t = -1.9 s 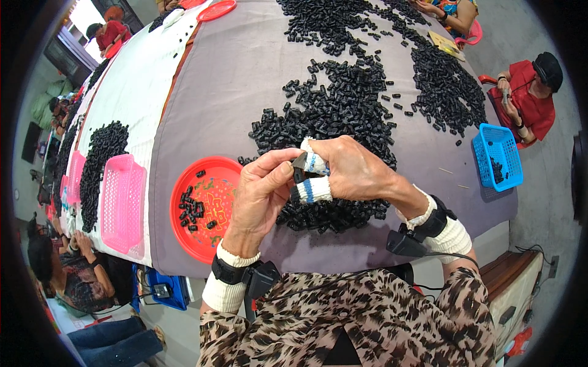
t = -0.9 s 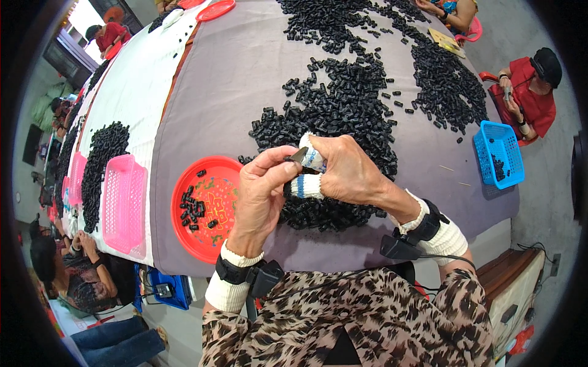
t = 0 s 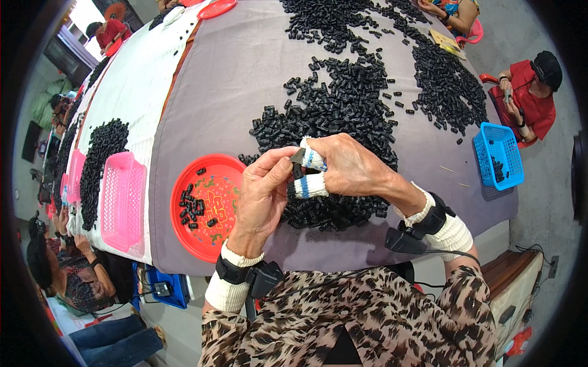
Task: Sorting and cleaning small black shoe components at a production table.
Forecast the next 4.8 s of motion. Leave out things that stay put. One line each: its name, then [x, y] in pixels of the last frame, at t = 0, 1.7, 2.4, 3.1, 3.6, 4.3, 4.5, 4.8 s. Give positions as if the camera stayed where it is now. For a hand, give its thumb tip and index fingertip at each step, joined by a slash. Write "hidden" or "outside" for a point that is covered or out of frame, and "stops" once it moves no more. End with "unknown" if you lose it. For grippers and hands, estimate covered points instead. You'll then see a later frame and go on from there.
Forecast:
small metal trimming knife: [299, 156] [300, 158] [375, 127] [326, 142] [306, 144] [287, 157] [287, 160] [293, 151]
small black plastic shoe component: [297, 171] [251, 184] hidden hidden hidden hidden hidden hidden
small black plastic shoe component: hidden hidden hidden [293, 166] [271, 166] [277, 170] [279, 173] [280, 164]
left hand: [284, 160]/[296, 149] [238, 176]/[249, 168] [311, 163]/[305, 148] [287, 155]/[291, 156] [251, 156]/[265, 155] [262, 162]/[275, 149] [264, 162]/[278, 149] [276, 167]/[280, 148]
right hand: [298, 188]/[314, 166] [300, 181]/[311, 165] [382, 143]/[379, 146] [333, 148]/[333, 142] [309, 161]/[313, 156] [282, 189]/[294, 169] [285, 190]/[297, 169] [285, 186]/[300, 165]

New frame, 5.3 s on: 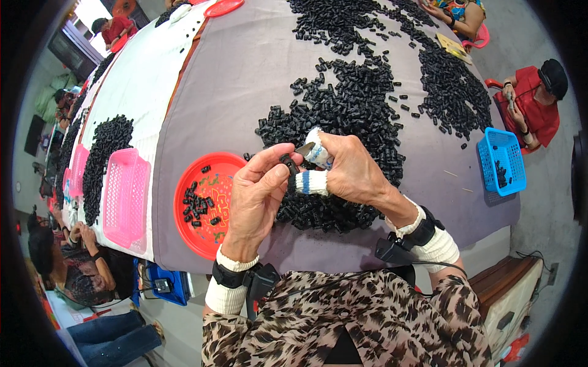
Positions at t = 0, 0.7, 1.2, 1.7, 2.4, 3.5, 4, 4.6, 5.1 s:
small metal trimming knife: [305, 149] [297, 160] [298, 163] [305, 159] [299, 165] [298, 168] [299, 166] [298, 168] [300, 172]
small black plastic shoe component: [290, 165] [295, 172] [295, 175] [295, 174] [297, 178] stops
left hand: [283, 168]/[289, 145] [282, 169]/[290, 149] [284, 169]/[293, 151] [282, 169]/[295, 153] stops
right hand: [294, 179]/[313, 159] [297, 191]/[315, 172] [300, 188]/[315, 173] [302, 188]/[313, 171] [301, 195]/[315, 174] [300, 193]/[317, 174] [296, 195]/[314, 175] [297, 197]/[315, 175] [301, 195]/[318, 178]

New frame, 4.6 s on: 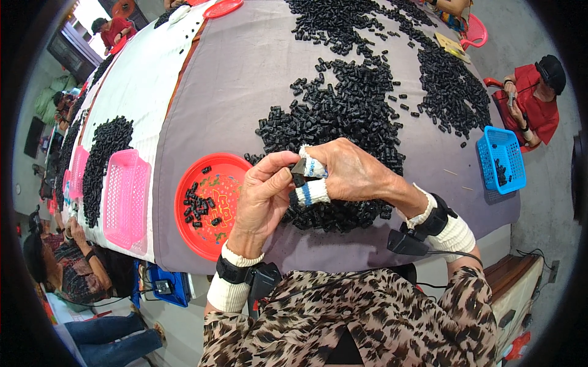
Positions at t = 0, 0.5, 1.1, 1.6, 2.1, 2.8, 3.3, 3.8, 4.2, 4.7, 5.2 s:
small metal trimming knife: [300, 167] [301, 171] [301, 170] [304, 160] [301, 162] [297, 172] [344, 124] [355, 133] [319, 130] [311, 128] [305, 144]
small black plastic shoe component: hidden hidden hidden hidden hidden hidden hidden [319, 155] [305, 160] [292, 157] [287, 158]
left hand: [285, 171]/[293, 155] [286, 170]/[295, 156] [288, 172]/[295, 158] [284, 174]/[290, 154] [282, 166]/[297, 155] [285, 167]/[294, 157] [256, 179]/[256, 173] [321, 158]/[314, 152] [304, 166]/[295, 158] [288, 165]/[289, 148] [276, 159]/[286, 141]
right hand: [299, 196]/[316, 174] [302, 193]/[319, 176] [305, 192]/[317, 176] [300, 192]/[309, 172] [300, 190]/[312, 170] [306, 187]/[313, 175] [348, 140]/[357, 146] [357, 148]/[360, 152] [313, 153]/[307, 141] [303, 149]/[301, 148] [295, 171]/[304, 159]

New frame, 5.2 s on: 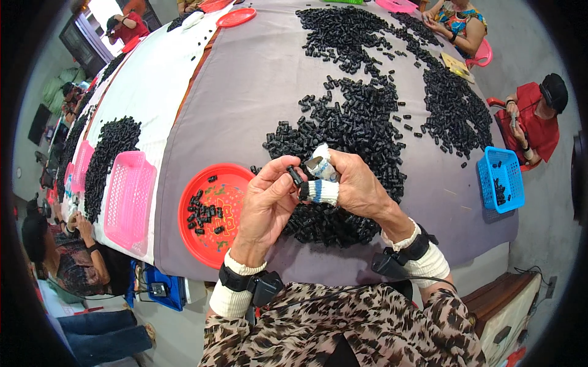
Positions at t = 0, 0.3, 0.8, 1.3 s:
small metal trimming knife: [313, 162] [310, 170] [305, 175] [305, 181]
small black plastic shoe component: [295, 175] [297, 180] [302, 188] [302, 190]
right hand: [302, 188]/[311, 177] [300, 194]/[315, 181] [301, 204]/[321, 184] [303, 206]/[317, 188]

